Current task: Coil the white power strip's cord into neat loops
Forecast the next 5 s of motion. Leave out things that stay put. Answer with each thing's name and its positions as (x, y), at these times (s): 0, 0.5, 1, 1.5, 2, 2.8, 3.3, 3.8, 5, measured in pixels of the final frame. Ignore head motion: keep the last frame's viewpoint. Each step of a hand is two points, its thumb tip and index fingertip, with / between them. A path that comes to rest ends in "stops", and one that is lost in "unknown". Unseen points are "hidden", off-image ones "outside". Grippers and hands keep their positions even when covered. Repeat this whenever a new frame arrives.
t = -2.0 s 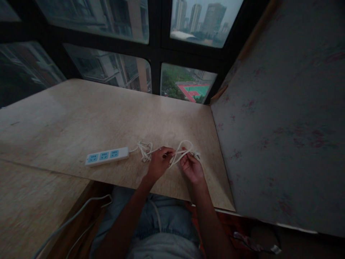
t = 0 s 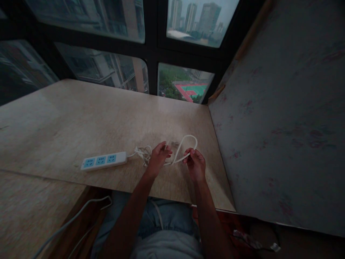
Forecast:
white power strip with cord: (104, 160) (105, 160) (104, 161) (103, 161) (104, 162) (103, 161) (105, 160) (104, 161) (115, 157)
left hand: (171, 148)/(169, 143) (171, 168)/(172, 156) (170, 157)/(173, 155) (170, 154)/(172, 152) (170, 159)/(172, 159) (152, 158)/(154, 151) (133, 160)/(136, 154) (132, 162)/(135, 160) (138, 156)/(142, 158)
right hand: (191, 151)/(188, 152) (192, 150)/(189, 150) (184, 164)/(185, 162) (178, 163)/(175, 163) (208, 142)/(207, 147) (189, 137)/(188, 142) (196, 132)/(195, 132) (198, 129)/(202, 124) (159, 152)/(156, 149)

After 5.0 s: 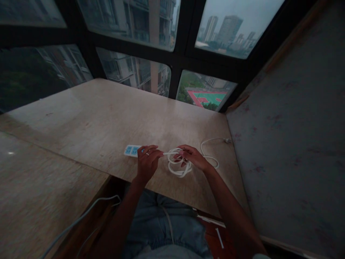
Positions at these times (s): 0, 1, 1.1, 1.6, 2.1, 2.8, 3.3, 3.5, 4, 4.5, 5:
left hand: (160, 153)/(163, 156) (159, 159)/(161, 160) (160, 158)/(162, 159) (177, 157)/(179, 155) (177, 154)/(178, 154) (177, 156)/(178, 155) (177, 160)/(176, 158) (175, 160)/(173, 157) (162, 161)/(166, 158) (163, 170)/(166, 162) (168, 166)/(170, 157)
right hand: (180, 153)/(176, 150) (189, 164)/(187, 160) (187, 167)/(185, 162) (184, 163)/(179, 163) (178, 162)/(180, 168) (183, 172)/(183, 171) (185, 175)/(183, 169) (187, 173)/(184, 169) (189, 173)/(187, 170) (184, 180)/(183, 178) (185, 180)/(179, 174)

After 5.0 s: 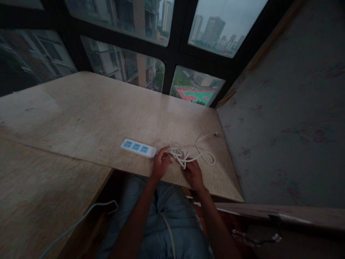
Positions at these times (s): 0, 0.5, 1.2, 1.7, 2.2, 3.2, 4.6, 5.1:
white power strip with cord: (139, 148) (139, 148) (139, 147) (139, 147) (139, 147) (143, 145) (153, 141) (154, 142)
left hand: (169, 156)/(170, 148) (175, 157)/(172, 150) (174, 157)/(169, 144) (173, 156)/(169, 144) (173, 153)/(174, 146) (177, 143)/(178, 142) (182, 146)/(180, 149) (176, 157)/(174, 160)
right hand: (185, 167)/(180, 163) (189, 167)/(184, 162) (204, 160)/(207, 154) (205, 161)/(211, 156) (196, 158)/(196, 155) (188, 141)/(186, 141) (197, 144)/(194, 144) (197, 145)/(194, 146)

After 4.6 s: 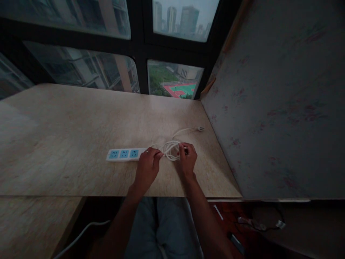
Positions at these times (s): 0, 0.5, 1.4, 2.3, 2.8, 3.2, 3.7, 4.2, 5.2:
white power strip with cord: (127, 154) (128, 155) (133, 155) (132, 156) (133, 156) stops
left hand: (162, 152)/(162, 156) (158, 168)/(157, 171) (169, 153)/(171, 159) (171, 157)/(166, 149) (173, 149)/(174, 150) (156, 164)/(157, 163) (162, 164)/(164, 172) (183, 150)/(178, 151) (123, 165)/(127, 157)

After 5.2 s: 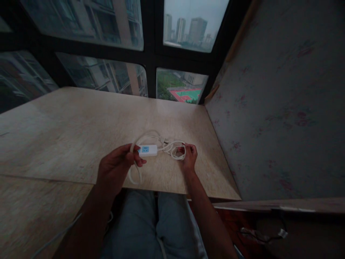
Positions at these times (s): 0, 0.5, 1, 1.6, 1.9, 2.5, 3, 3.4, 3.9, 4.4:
white power strip with cord: (142, 150) (138, 149) (141, 149) (142, 150) (141, 150) (136, 151) (127, 145) (115, 150) (106, 147) (96, 140)
left hand: (133, 154)/(137, 149) (140, 93)/(146, 90) (151, 111)/(153, 110) (159, 117)/(159, 118) (157, 129)/(146, 122) (159, 152)/(161, 151) (136, 136)/(137, 136) (112, 136)/(114, 135) (99, 128)/(98, 128) (119, 129)/(122, 129)

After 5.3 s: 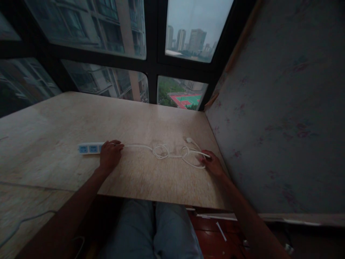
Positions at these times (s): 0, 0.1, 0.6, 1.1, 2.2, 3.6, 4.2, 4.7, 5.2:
white power strip with cord: (96, 148) (97, 149) (98, 146) (100, 146) (99, 145) (102, 144) stops
left hand: (121, 148)/(125, 148) (121, 148)/(125, 148) (122, 149)/(126, 145) (178, 166)/(176, 150) (160, 161)/(164, 158) (165, 163)/(166, 164) (158, 173)/(159, 172) (162, 169)/(160, 173) (166, 160)/(167, 162)
right hand: (201, 158)/(202, 153) (202, 157)/(202, 154) (204, 162)/(203, 156) (203, 156)/(205, 150) (207, 144)/(206, 142) (168, 162)/(165, 163) stops

